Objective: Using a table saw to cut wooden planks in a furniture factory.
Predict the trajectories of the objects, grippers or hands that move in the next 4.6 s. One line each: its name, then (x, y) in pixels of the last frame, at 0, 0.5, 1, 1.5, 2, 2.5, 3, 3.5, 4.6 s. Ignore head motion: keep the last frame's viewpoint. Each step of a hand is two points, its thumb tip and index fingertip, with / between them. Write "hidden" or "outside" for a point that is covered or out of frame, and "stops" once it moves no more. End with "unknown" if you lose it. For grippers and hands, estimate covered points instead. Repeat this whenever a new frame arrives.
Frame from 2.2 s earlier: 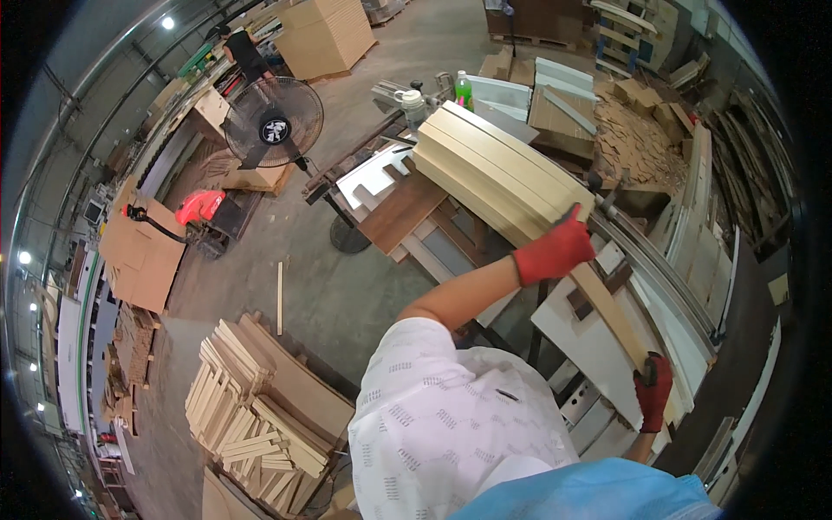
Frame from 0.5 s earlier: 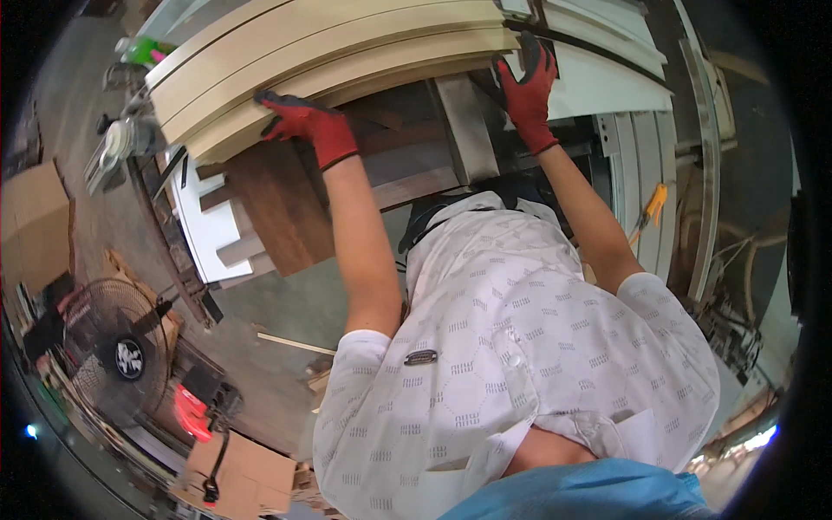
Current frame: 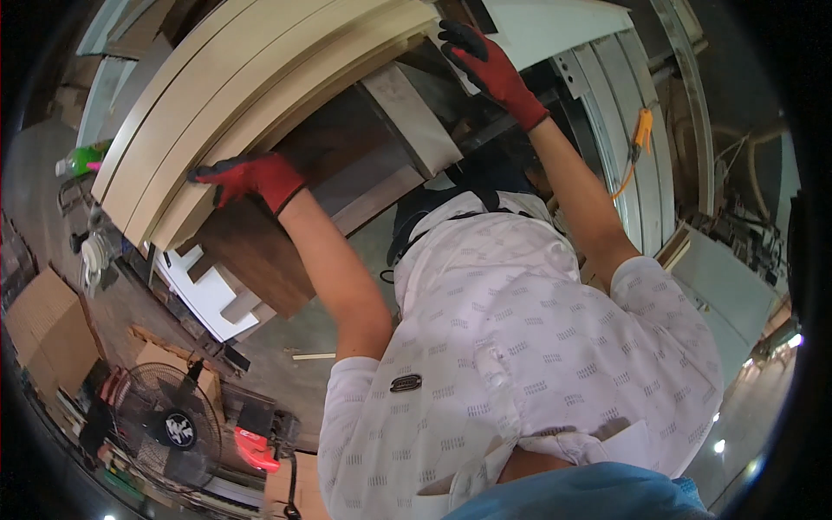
sliding saw table with white jig: (559, 26) (559, 26) (529, 36) (522, 40) (517, 35) (483, 37) (465, 41) (558, 17) (558, 17)
left hand: (212, 167)/(211, 194) (208, 160)/(211, 197) (191, 182)/(212, 207) (212, 169)/(191, 194) (221, 174)/(201, 192) (293, 172)/(260, 166) (341, 161)/(306, 152) (358, 158)/(331, 149) (352, 181)/(324, 167)
right hand: (458, 54)/(456, 29) (544, 170)/(563, 153) (601, 219)/(619, 226) (603, 212)/(615, 217) (598, 210)/(611, 213) (598, 210)/(613, 206) (598, 211)/(614, 200) (548, 277)/(546, 276) (509, 284)/(504, 283)

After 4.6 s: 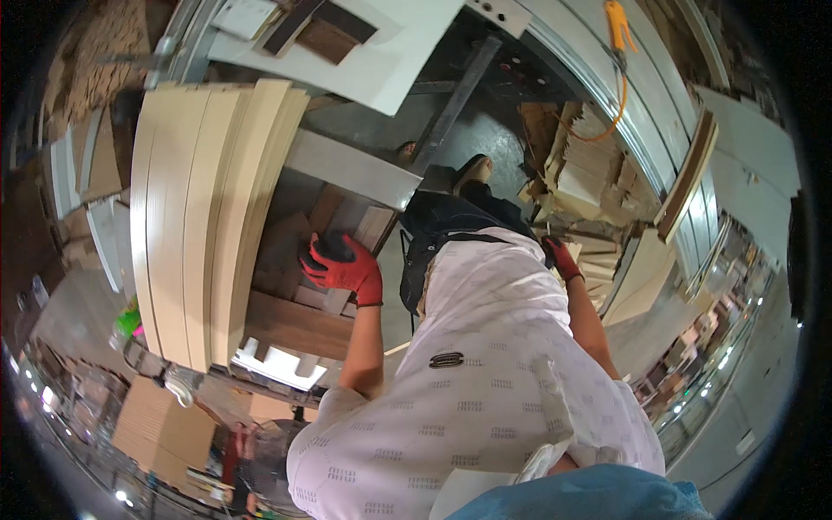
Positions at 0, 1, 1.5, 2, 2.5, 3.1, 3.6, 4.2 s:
left hand: (342, 237)/(311, 240) (344, 222)/(304, 220) (236, 5)/outside outside outside (377, 51)/(361, 26) (609, 153)/(613, 137) (644, 196)/(634, 187)
right hand: (544, 239)/(540, 237) (514, 250)/(507, 239) (503, 231)/(495, 223) unknown

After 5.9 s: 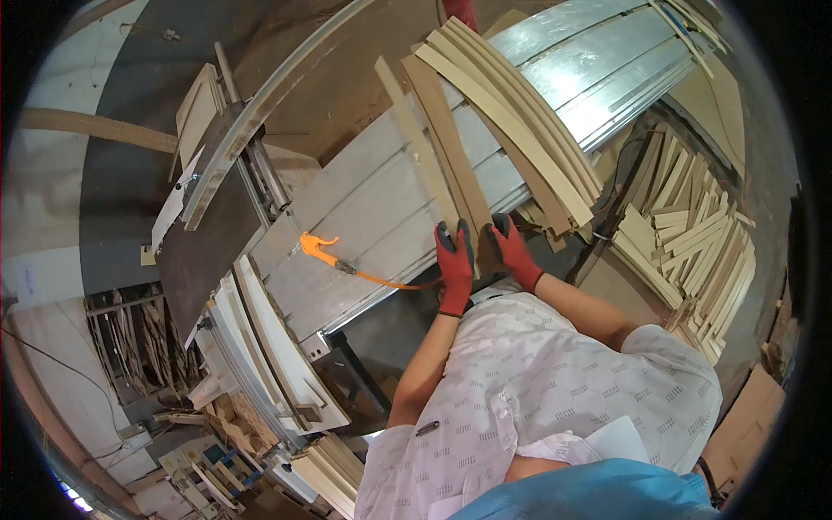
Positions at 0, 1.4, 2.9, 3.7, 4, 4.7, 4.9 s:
bundle of long pale wooden strips: (446, 162) (455, 173) (427, 185) (425, 168) (427, 177) (220, 404) (215, 402)
left hand: (457, 230)/(444, 223) (485, 238)/(488, 234) (441, 240)/(467, 234) (452, 260)/(458, 250) (464, 292)/(435, 271) (247, 372)/(232, 377) (258, 370)/(245, 374)
right hand: (489, 228)/(498, 216) (557, 165)/(562, 145) (494, 233)/(515, 199) (459, 260)/(460, 231) (427, 179)/(421, 175) (188, 444)/(173, 428) (209, 435)/(202, 426)

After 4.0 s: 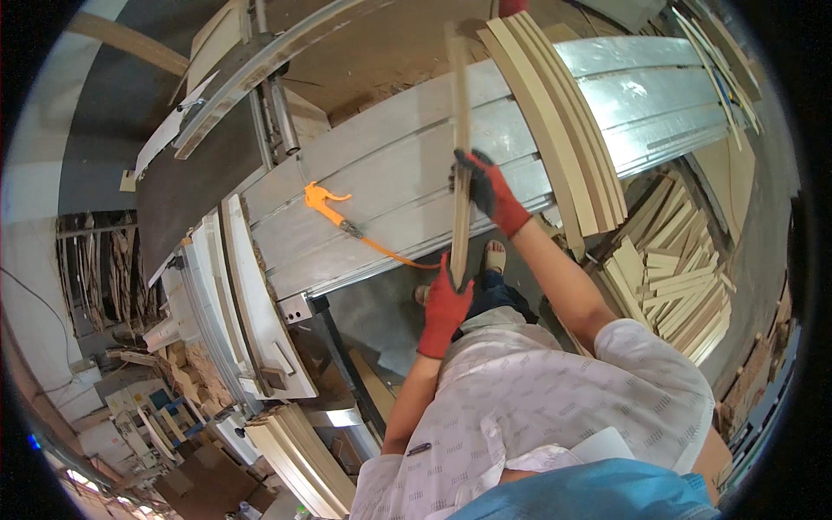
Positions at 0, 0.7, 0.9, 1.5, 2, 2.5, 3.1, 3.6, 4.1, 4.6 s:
bundle of long pale wooden strips: (462, 156) (185, 362) (178, 357) (182, 283) (227, 285) (236, 294) (253, 280) (252, 277) (239, 294) (239, 298)
left hand: (471, 282)/(444, 254) (218, 329)/(201, 331) (229, 327)/(213, 329) (230, 310)/(209, 319) (244, 316)/(225, 315) (251, 321)/(235, 314) (252, 320)/(236, 311) (240, 293)/(227, 288) (249, 299)/(234, 290) (252, 330)/(225, 331)
right hand: (463, 157)/(455, 152) (146, 407)/(130, 385) (168, 396)/(161, 384) (148, 259)/(146, 247) (209, 238)/(213, 234) (226, 236)/(232, 242) (237, 182)/(244, 170) (232, 182)/(240, 169) (239, 257)/(218, 265) (242, 250)/(220, 260)

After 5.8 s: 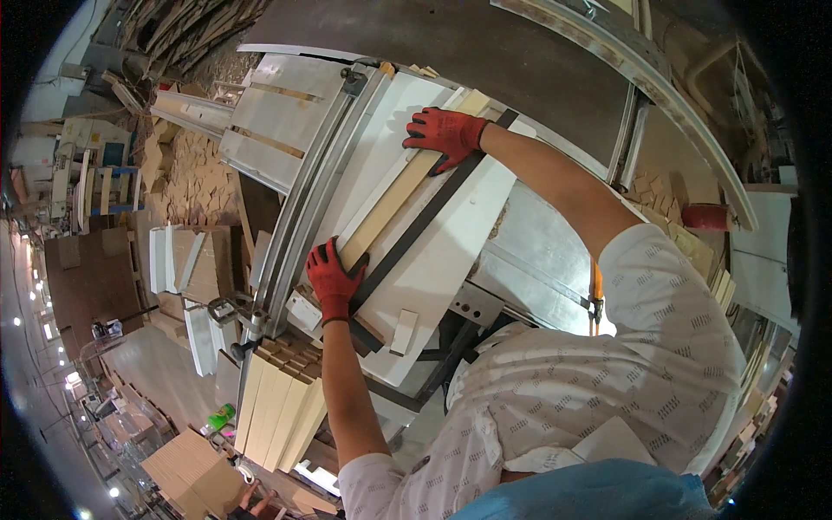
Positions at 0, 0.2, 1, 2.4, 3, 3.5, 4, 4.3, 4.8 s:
bundle of long pale wooden strips: (404, 186) (404, 187) (403, 185) (393, 188) (396, 191) (393, 203) (448, 247) (578, 156) (564, 137)
small white-faced wooden spacer block: (404, 331) (404, 331) (404, 331) (404, 331) (404, 331) (404, 331) (404, 331) (405, 319) (385, 318)
left hand: (363, 261)/(333, 238) (363, 261)/(334, 238) (362, 260)/(333, 235) (366, 243)/(332, 224) (379, 240)/(342, 219) (337, 294)/(319, 253) (396, 370)/(364, 343) (420, 323)/(395, 311) (378, 305)/(354, 298)
right hand: (437, 167)/(408, 143) (439, 168)/(410, 143) (438, 165)/(410, 139) (426, 170)/(409, 127) (440, 162)/(422, 119) (399, 179)/(404, 170) (483, 176)/(469, 171) (586, 136)/(573, 132) (563, 177)/(552, 161)

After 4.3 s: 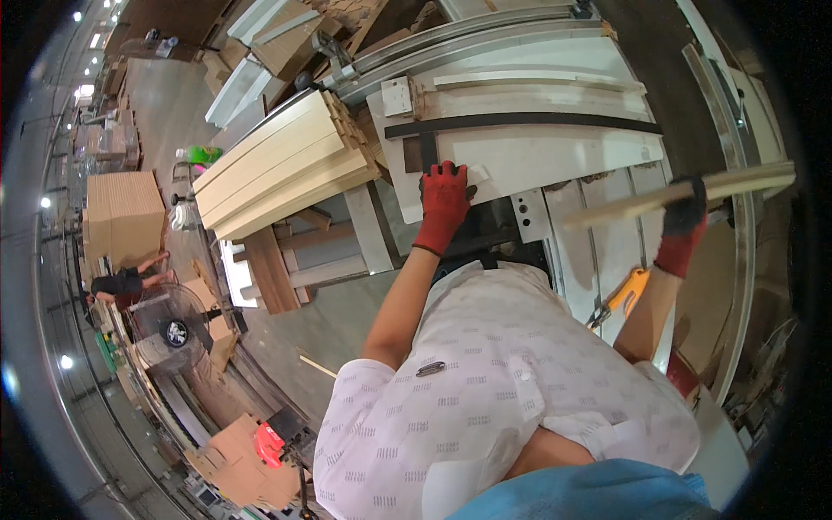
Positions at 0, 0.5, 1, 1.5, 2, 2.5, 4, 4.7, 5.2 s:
bundle of long pale wooden strips: (682, 194) (688, 169) (585, 129) (554, 102) (538, 96) stops
small white-faced wooden spacer block: (464, 178) (469, 149) (417, 95) stops
sliding saw table with white jig: (526, 153) (526, 153) (526, 153) (526, 153) (526, 153) (526, 153) (526, 153) (544, 155) (544, 153)
left hand: (470, 193)/(461, 165) (468, 139)/(457, 115) (435, 107)/(422, 103) (428, 107)/(399, 96) (498, 115)/(505, 86) (476, 111)/(487, 87) (520, 108)/(530, 89) (516, 109)/(529, 91) (494, 107)/(493, 70)
right hand: (697, 187)/(691, 177) (668, 190)/(667, 176) (609, 163)/(611, 122) (581, 116)/(564, 82) (578, 110)/(562, 79) (569, 100)/(579, 77) (629, 105)/(646, 108) (576, 112)/(573, 76) (572, 109)/(576, 77)

